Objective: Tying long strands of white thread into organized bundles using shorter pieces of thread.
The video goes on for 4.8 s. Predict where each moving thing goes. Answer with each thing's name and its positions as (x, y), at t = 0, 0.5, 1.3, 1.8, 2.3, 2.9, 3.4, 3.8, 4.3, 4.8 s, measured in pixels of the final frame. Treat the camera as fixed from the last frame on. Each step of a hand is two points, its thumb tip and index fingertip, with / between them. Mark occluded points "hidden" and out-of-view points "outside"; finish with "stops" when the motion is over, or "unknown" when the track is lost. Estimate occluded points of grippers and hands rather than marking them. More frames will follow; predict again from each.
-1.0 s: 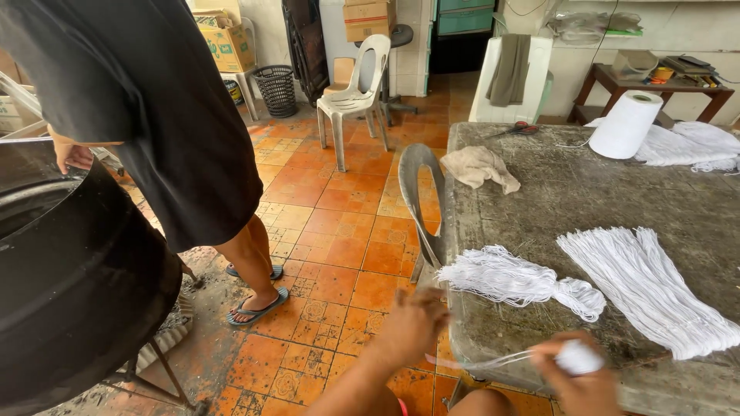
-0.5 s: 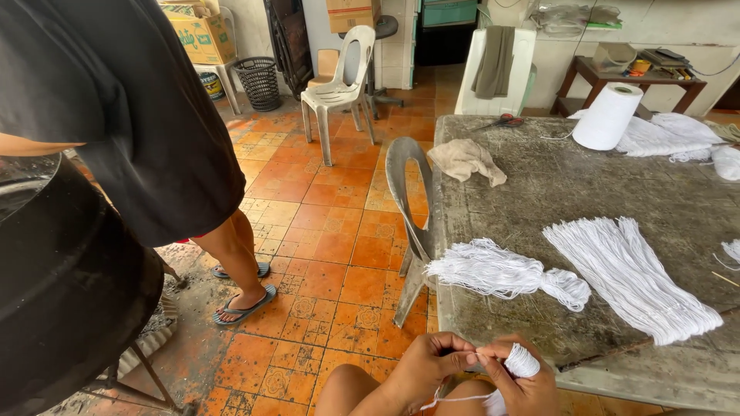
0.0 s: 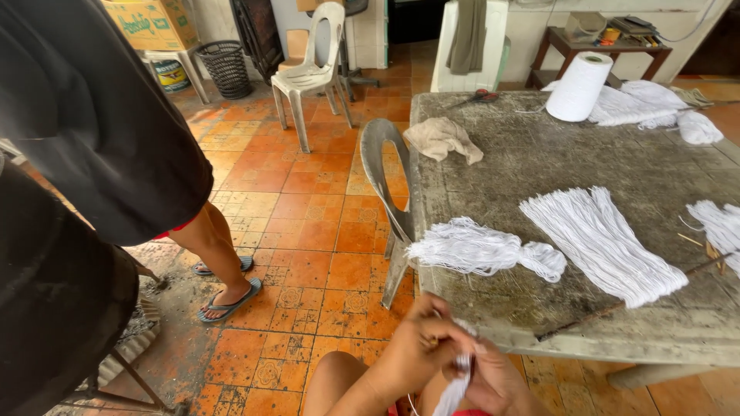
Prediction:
small bundle of looped white threads: (460, 372) (488, 339) (484, 345) (716, 347) (593, 318) (626, 296) (695, 328) (593, 330) (604, 333) (651, 344)
single white thread strand: (416, 399) (461, 327) (460, 320) hidden hidden hidden hidden hidden hidden hidden
single white thread strand: hidden hidden hidden hidden hidden hidden hidden (538, 297) (560, 291) (544, 304)
left hand: (469, 345)/(475, 343) (458, 326)/(458, 321) (465, 318)/(470, 324) (468, 286)/(472, 291) (490, 272)/(493, 261) (489, 273)/(493, 264) (530, 279)/(523, 260) (526, 295)/(530, 301) (551, 292)/(558, 303) (452, 269)/(452, 270)
right hand: (468, 337)/(445, 329) (470, 317)/(463, 323) (499, 325)/(490, 337) outside (550, 260)/(550, 257) (642, 238)/(651, 235) (644, 318)/(632, 318) (584, 321)/(574, 316) (596, 287)/(583, 287) (630, 301)/(628, 301)

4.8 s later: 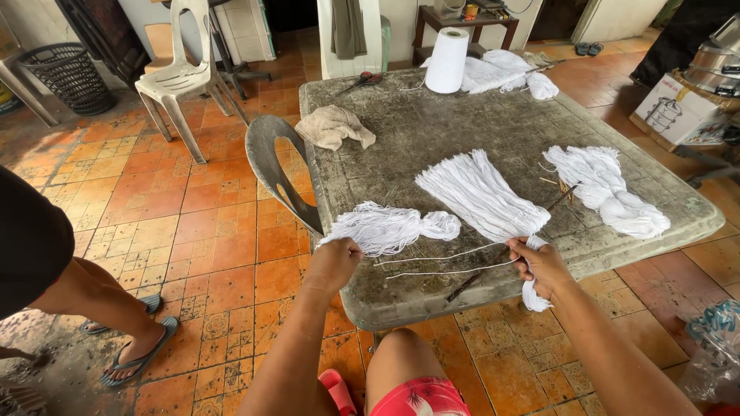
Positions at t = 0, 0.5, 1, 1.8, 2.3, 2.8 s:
small bundle of looped white threads: (533, 275) (526, 278) (532, 269) (441, 286) (425, 317) (452, 253)
single white thread strand: (449, 263) (449, 263) (444, 253) (414, 264) stops
left hand: (360, 254)/(361, 255) (382, 269)/(379, 270) (374, 268)/(373, 265) (418, 269)/(421, 259) (424, 280)/(428, 275) (415, 267)/(415, 266)
right hand: (512, 243)/(511, 243) (509, 244)/(509, 245) (539, 228)/(532, 232) (425, 264)/(422, 262) (423, 277)/(404, 269) (424, 256)/(421, 258)

